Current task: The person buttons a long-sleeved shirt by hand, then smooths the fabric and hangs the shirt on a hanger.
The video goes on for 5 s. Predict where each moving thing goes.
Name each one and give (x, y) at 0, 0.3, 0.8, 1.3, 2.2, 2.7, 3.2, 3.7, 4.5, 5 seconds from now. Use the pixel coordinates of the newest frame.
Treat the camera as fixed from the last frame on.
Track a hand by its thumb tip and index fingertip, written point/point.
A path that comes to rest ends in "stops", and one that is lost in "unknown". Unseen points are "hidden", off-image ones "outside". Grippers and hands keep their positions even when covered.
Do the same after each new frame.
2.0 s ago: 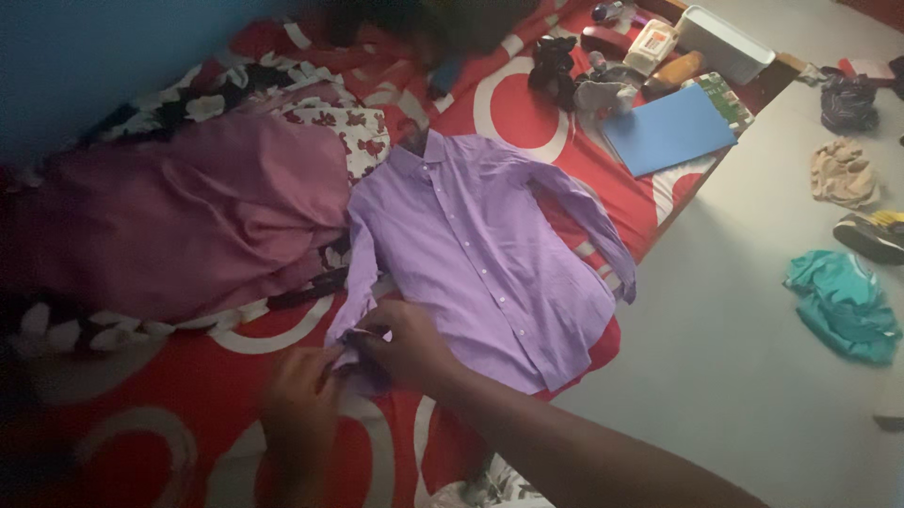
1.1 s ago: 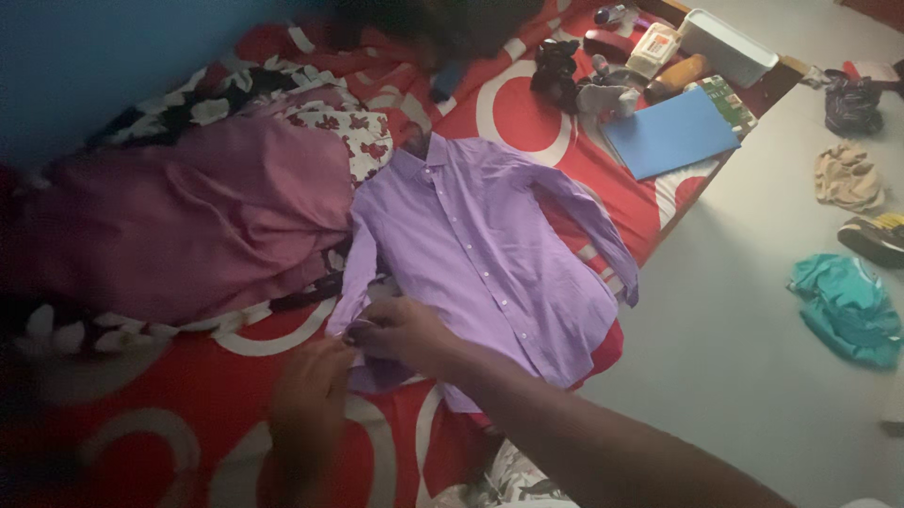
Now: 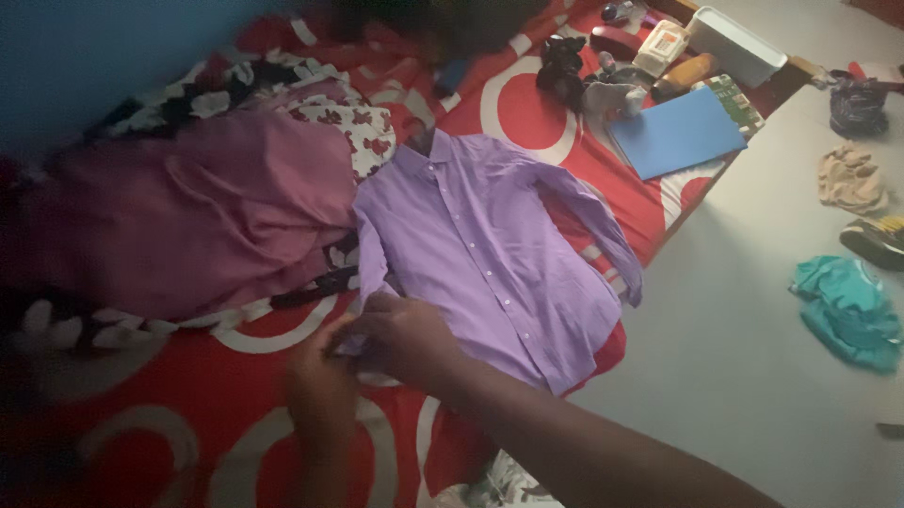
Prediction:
purple long-sleeved shirt with hanger: (482, 261) (481, 261) (477, 260) (478, 260) (484, 266) (479, 257) (498, 241) (469, 229) (510, 179) (555, 206)
left hand: (347, 345)/(348, 326) (348, 338)/(349, 336) (346, 342)/(344, 342) (340, 352)/(337, 350) (342, 354)/(344, 340) (374, 390)/(379, 358) (505, 253)/(497, 247) (524, 211)/(515, 215) (532, 158)/(536, 162) (557, 144)/(560, 155)
right hand: (353, 356)/(352, 338) (346, 355)/(352, 331) (346, 355)/(357, 309) (354, 376)/(346, 344) (347, 383)/(354, 345) (419, 404)/(411, 395) (532, 259)/(533, 254) (551, 213)/(573, 181) (557, 157)/(544, 156) (568, 134)/(556, 120)

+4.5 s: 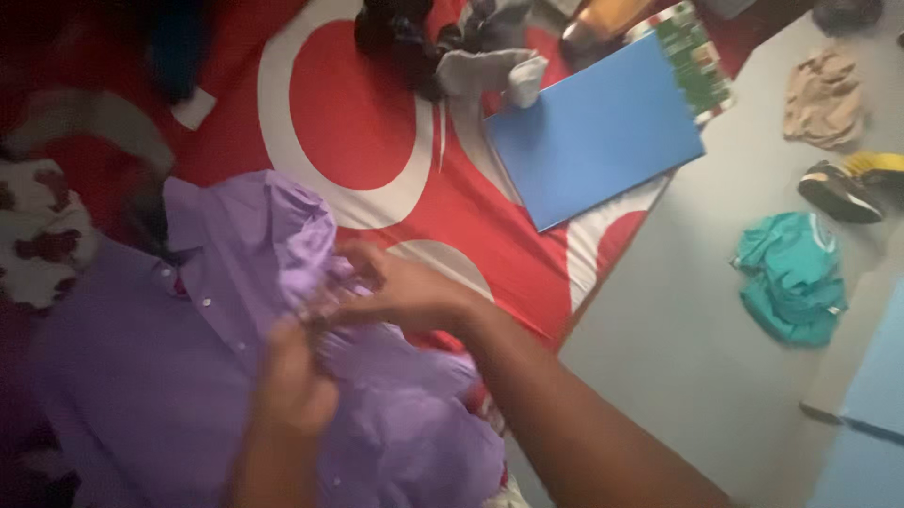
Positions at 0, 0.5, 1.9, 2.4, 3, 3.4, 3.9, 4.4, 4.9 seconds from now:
purple long-sleeved shirt with hanger: (254, 374) outside outside outside outside outside outside outside outside
left hand: (307, 299)/(328, 284) (240, 460)/(283, 429) outside outside outside outside outside outside outside
right hand: (336, 325)/(341, 272) (260, 441)/(274, 324) outside outside outside outside outside outside outside

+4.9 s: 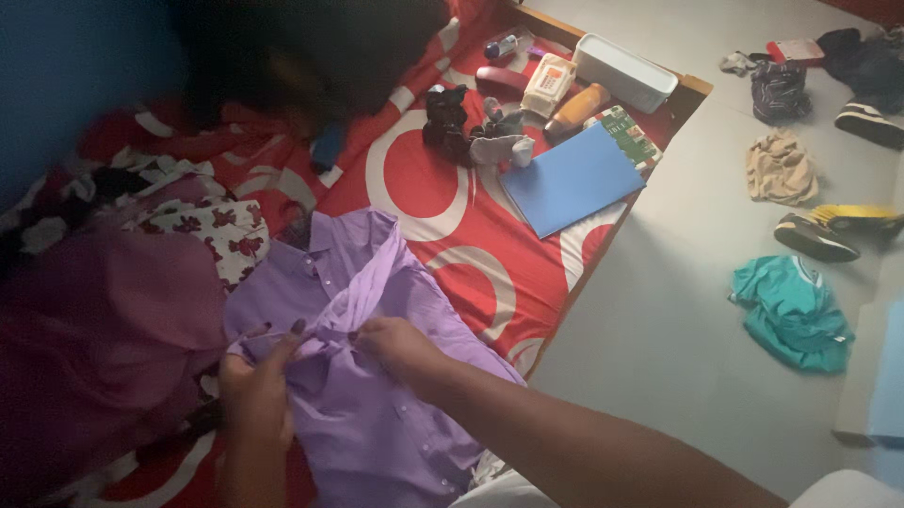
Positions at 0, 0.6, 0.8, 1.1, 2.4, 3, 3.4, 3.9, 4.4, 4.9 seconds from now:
purple long-sleeved shirt with hanger: (373, 370) (374, 370) (372, 370) (368, 370) (354, 356) (354, 359) (361, 360) (366, 366) stops
left hand: (291, 328)/(274, 332) (319, 340)/(303, 356) (303, 329)/(306, 337) (312, 320)/(318, 321) (304, 307)/(313, 319) (324, 319)/(323, 307) (339, 320)/(328, 317) (347, 326)/(333, 316) (323, 327)/(318, 318) (309, 331)/(305, 320)
right hand: (349, 338)/(344, 348) (371, 340)/(363, 342) (362, 331)/(372, 316) (345, 335)/(341, 314) (327, 302)/(339, 288) (336, 307)/(333, 280) (355, 315)/(359, 308) (353, 322)/(353, 312) (334, 312)/(334, 309) (332, 315)/(318, 306)

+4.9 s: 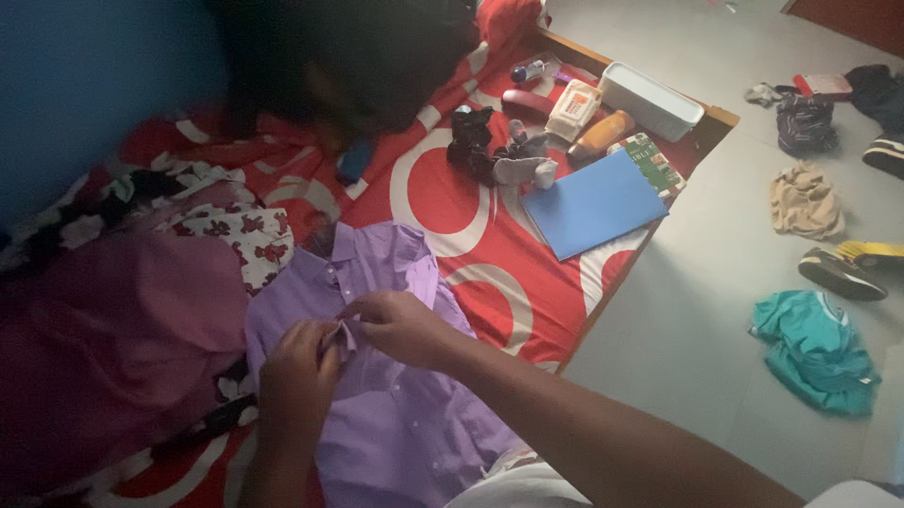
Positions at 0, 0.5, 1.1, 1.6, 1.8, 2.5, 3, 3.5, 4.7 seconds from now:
purple long-sleeved shirt with hanger: (390, 381) (387, 379) (385, 378) (377, 380) (375, 384) (380, 385) (383, 385) (381, 381) (400, 399)
left hand: (335, 342)/(331, 331) (346, 348)/(336, 336) (335, 335)/(328, 322) (342, 327)/(347, 307) (336, 334)/(334, 314) (336, 358)/(330, 334) (332, 345)/(325, 335) (336, 374)/(330, 365) (333, 507)/outside
right hand: (359, 328)/(345, 318) (352, 337)/(341, 326) (356, 324)/(351, 312) (365, 317)/(351, 307) (356, 321)/(353, 298) (349, 336)/(333, 324) (367, 326)/(364, 322) (477, 281)/(495, 249) (324, 407)/(302, 379)

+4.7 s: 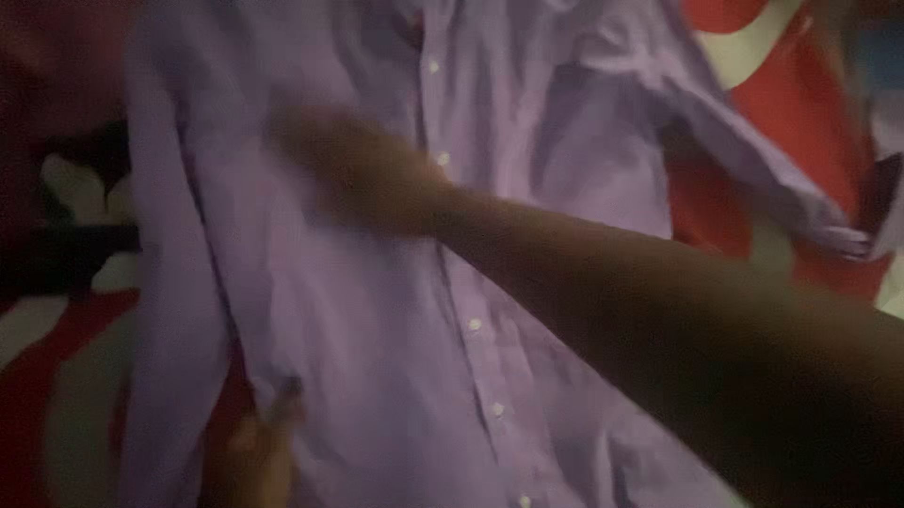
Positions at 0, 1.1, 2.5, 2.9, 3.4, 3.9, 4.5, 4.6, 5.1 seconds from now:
purple long-sleeved shirt with hanger: (455, 247) (475, 214) (416, 158) (415, 156) (410, 154) (411, 161) (429, 146) (428, 149) (465, 183)
left hand: (290, 372)/(273, 397) (263, 423)/(238, 385) (510, 398)/(528, 353) (523, 285)/(506, 214) (540, 303)/(488, 198) (546, 371)/(511, 236) (543, 467)/(537, 333) (550, 473)/(558, 343) (565, 505)/(580, 378)
right hand: (314, 210)/(278, 131) (376, 409)/(340, 364) (510, 186)/(527, 131) (562, 395)/(544, 356) (650, 153)/(654, 169) (632, 203)/(670, 157) (635, 335)/(684, 308) (637, 356)/(668, 339) (640, 403)/(657, 392)

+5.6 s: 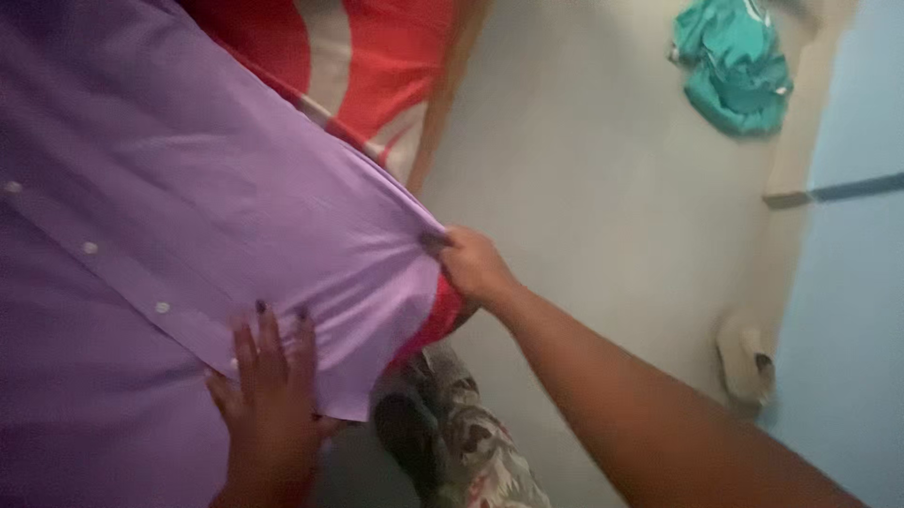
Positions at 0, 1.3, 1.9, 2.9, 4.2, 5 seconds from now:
purple long-sleeved shirt with hanger: (120, 198) (107, 154) (148, 205) (148, 205) (67, 175) hidden
left hand: (349, 415)/(307, 305) (19, 282)/outside outside outside outside unknown
right hand: (442, 246)/(433, 239) (121, 399)/(58, 388) outside outside outside unknown

